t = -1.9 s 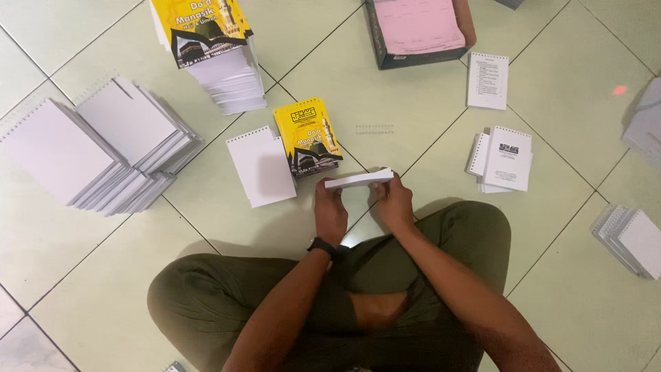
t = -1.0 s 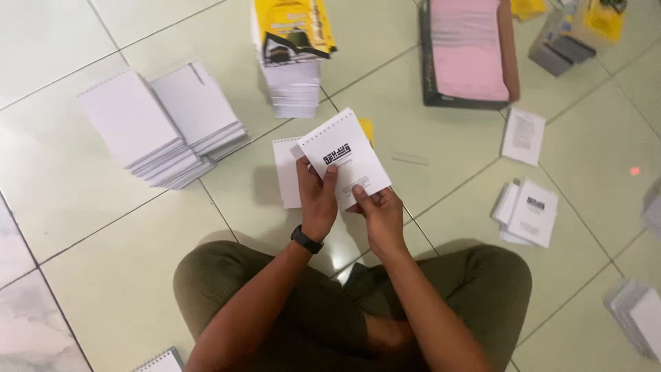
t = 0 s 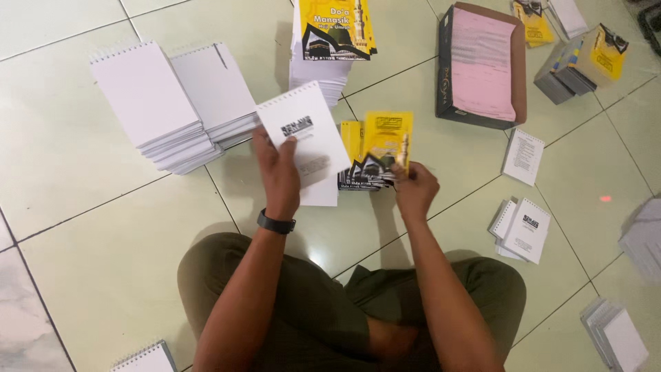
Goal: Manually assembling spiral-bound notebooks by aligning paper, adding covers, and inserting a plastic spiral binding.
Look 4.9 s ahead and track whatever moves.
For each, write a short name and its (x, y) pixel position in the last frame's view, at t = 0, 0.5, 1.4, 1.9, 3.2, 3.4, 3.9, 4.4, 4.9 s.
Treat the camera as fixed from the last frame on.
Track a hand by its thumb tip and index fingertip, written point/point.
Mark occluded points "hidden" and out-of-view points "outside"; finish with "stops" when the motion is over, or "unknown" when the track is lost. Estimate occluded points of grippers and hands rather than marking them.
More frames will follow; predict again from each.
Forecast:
white punched notebook page block: (304, 134) (322, 148) (272, 125) (270, 126) (392, 211) stops
yellow printed front cover: (387, 145) (326, 146) (272, 125) (271, 125) hidden hidden hidden hidden hidden
left hand: (289, 138)/(278, 124) (315, 148)/(299, 134) (273, 127)/(243, 112) (269, 127)/(243, 113) (379, 217)/(380, 199) (376, 213)/(377, 200) (373, 215)/(375, 204) (375, 214)/(373, 203) (370, 215)/(365, 201)
right hand: (394, 164)/(398, 166) (344, 173)/(364, 151) (323, 206)/(316, 203) (336, 193)/(334, 190) (388, 222)/(398, 206) (391, 224)/(398, 210) (389, 222)/(395, 210) (389, 219)/(394, 210) (387, 220)/(401, 206)

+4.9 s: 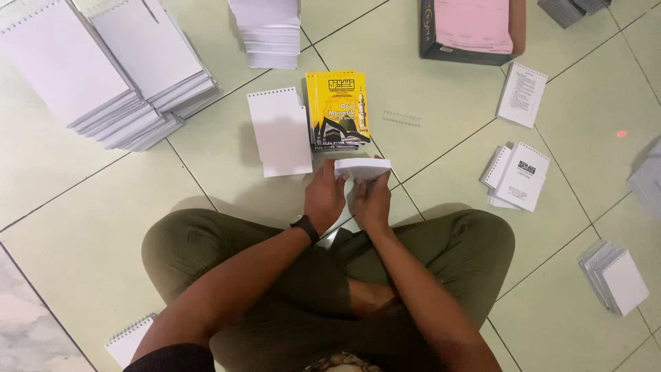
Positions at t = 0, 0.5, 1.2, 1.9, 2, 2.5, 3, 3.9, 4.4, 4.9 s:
white punched notebook page block: (362, 168) (340, 137) (343, 149) (342, 162) (346, 166) (349, 179) (346, 181) (339, 175) (332, 173) (331, 173)
spiral binding coil: (402, 118) (402, 118) (385, 118) (371, 121) (372, 123) (378, 140) (378, 150) (371, 137) (367, 130) (364, 128)
left hand: (342, 174)/(336, 160) (329, 138)/(321, 124) (331, 147)/(328, 133) (335, 154)/(339, 138) (336, 161)/(342, 142) (343, 171)/(350, 139) (341, 171)/(346, 131) (332, 166)/(341, 130) (329, 164)/(338, 128) (325, 162)/(334, 124)
right hand: (361, 178)/(375, 162) (406, 140)/(405, 121) (382, 125)/(385, 105) (356, 128)/(359, 115) (362, 134)/(362, 120) (348, 148)/(351, 132) (343, 140)/(346, 138) (358, 143)/(372, 147) (355, 147)/(371, 146) (363, 146)/(374, 150)

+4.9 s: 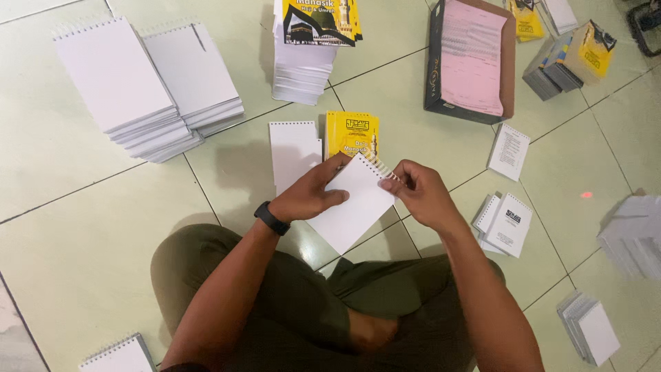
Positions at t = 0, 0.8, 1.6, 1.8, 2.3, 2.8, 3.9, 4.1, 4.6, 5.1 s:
white punched notebook page block: (351, 205) (351, 204) (350, 204) (349, 209) (352, 211) (352, 214) (353, 211) (362, 201) (384, 199) (371, 200)
spiral binding coil: (379, 167) (381, 167) (379, 169) (378, 174) (382, 176) (384, 179) (384, 180) (389, 183) (399, 201) (399, 232)
left hand: (349, 194)/(359, 161) (349, 195)/(358, 160) (347, 200)/(360, 161) (351, 201)/(364, 164) (354, 200)/(363, 163) (353, 205)/(364, 170) (352, 203)/(364, 167) (351, 200)/(363, 167) (353, 203)/(373, 196) (364, 216)/(377, 218)
right hand: (383, 183)/(391, 188) (384, 187)/(394, 187) (383, 186)/(391, 189) (381, 186)/(388, 188) (382, 188)/(389, 185) (380, 181)/(382, 178) (370, 182)/(376, 173) (374, 179)/(383, 176) (398, 195)/(405, 189) (414, 219)/(416, 214)

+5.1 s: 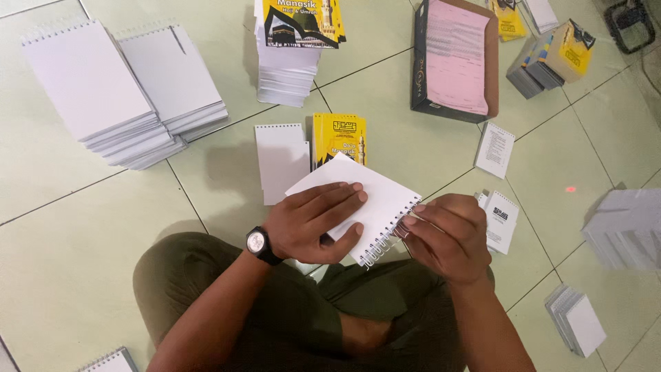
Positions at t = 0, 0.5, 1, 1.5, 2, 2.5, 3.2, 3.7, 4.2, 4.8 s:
white punched notebook page block: (359, 207) (360, 212) (360, 211) (382, 212) (362, 218) (347, 214) (338, 214) (334, 210) (330, 200) (203, 88)
spiral binding coil: (388, 238) (387, 239) (387, 234) (393, 210) (390, 192) (379, 188) (372, 183) (365, 177) (362, 166) (179, 32)
left hand: (352, 223)/(366, 226) (352, 231)/(365, 228) (352, 229)/(365, 225) (350, 215)/(367, 203) (347, 216)/(361, 187) (333, 211)/(353, 185) (330, 208)/(348, 177) (324, 203)/(342, 173) (323, 196)/(332, 167) (57, 111)/(2, 111)
right hand: (403, 224)/(405, 220) (404, 219)/(399, 218) (407, 217)/(412, 219) (391, 211)/(402, 198) (384, 208)/(384, 199) (367, 206)/(380, 199) (365, 210)/(378, 185) (357, 185)/(366, 182) (361, 182)/(368, 168) (228, 84)/(236, 63)

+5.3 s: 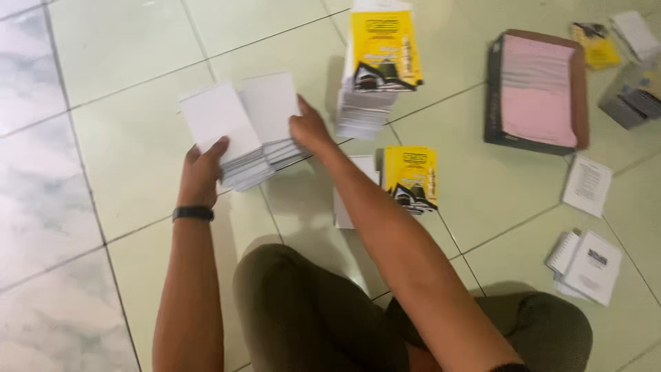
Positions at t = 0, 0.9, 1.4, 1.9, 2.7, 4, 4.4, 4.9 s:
white punched notebook page block: (593, 268) (593, 268) (569, 247) (490, 192) (491, 191) (428, 231) (433, 211) (358, 173)
small pile of white page blocks: (563, 257) (563, 257) (545, 239) (472, 192) (484, 197) stops
left hand: (229, 138)/(226, 138) (335, 212)/(344, 214) (417, 241)/(413, 228) (412, 243)/(407, 228) (410, 244)/(405, 228) (413, 237)/(415, 223) (426, 223)/(424, 202) (357, 174)/(353, 165)
right hand: (292, 117)/(297, 95) (503, 228)/(500, 218) (557, 244)/(583, 259) (486, 192)/(517, 196) (485, 195)/(518, 190) (430, 243)/(435, 232) (425, 236)/(437, 220) (419, 189)/(436, 187)

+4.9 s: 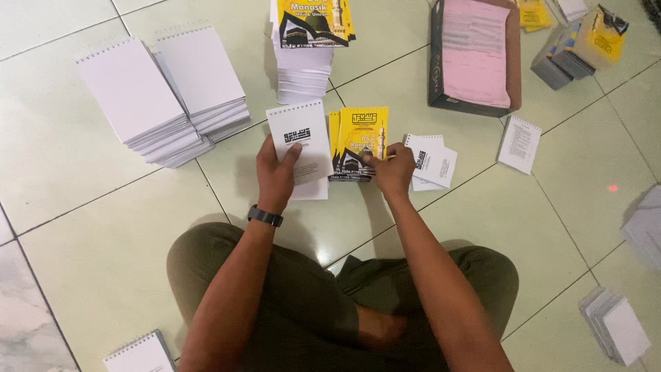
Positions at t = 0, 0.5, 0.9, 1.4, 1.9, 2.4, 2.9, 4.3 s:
white punched notebook page block: (301, 142) (298, 145) (299, 147) (267, 140) (233, 126) (253, 140) (314, 161) (313, 152)
yellow printed front cover: (364, 142) (366, 139) (378, 123) (294, 130) (267, 115) (287, 131) hidden (362, 161)
white punched back cover: (310, 189) (310, 189) (310, 189) (310, 189) (296, 172) (376, 172) (332, 158) (325, 150)
left hand: (298, 143)/(294, 133) (303, 142)/(301, 137) (306, 144)/(303, 136) (286, 133)/(279, 122) (252, 120)/(250, 113) (271, 134)/(267, 119) (315, 150)/(315, 141) (306, 144)/(312, 132)
right hand: (366, 157)/(383, 154) (379, 149)/(389, 141) (393, 133)/(393, 138) (325, 151)/(346, 147) (299, 193)/(292, 187) (387, 209)/(391, 201) (356, 173)/(377, 153) (373, 161)/(376, 169)

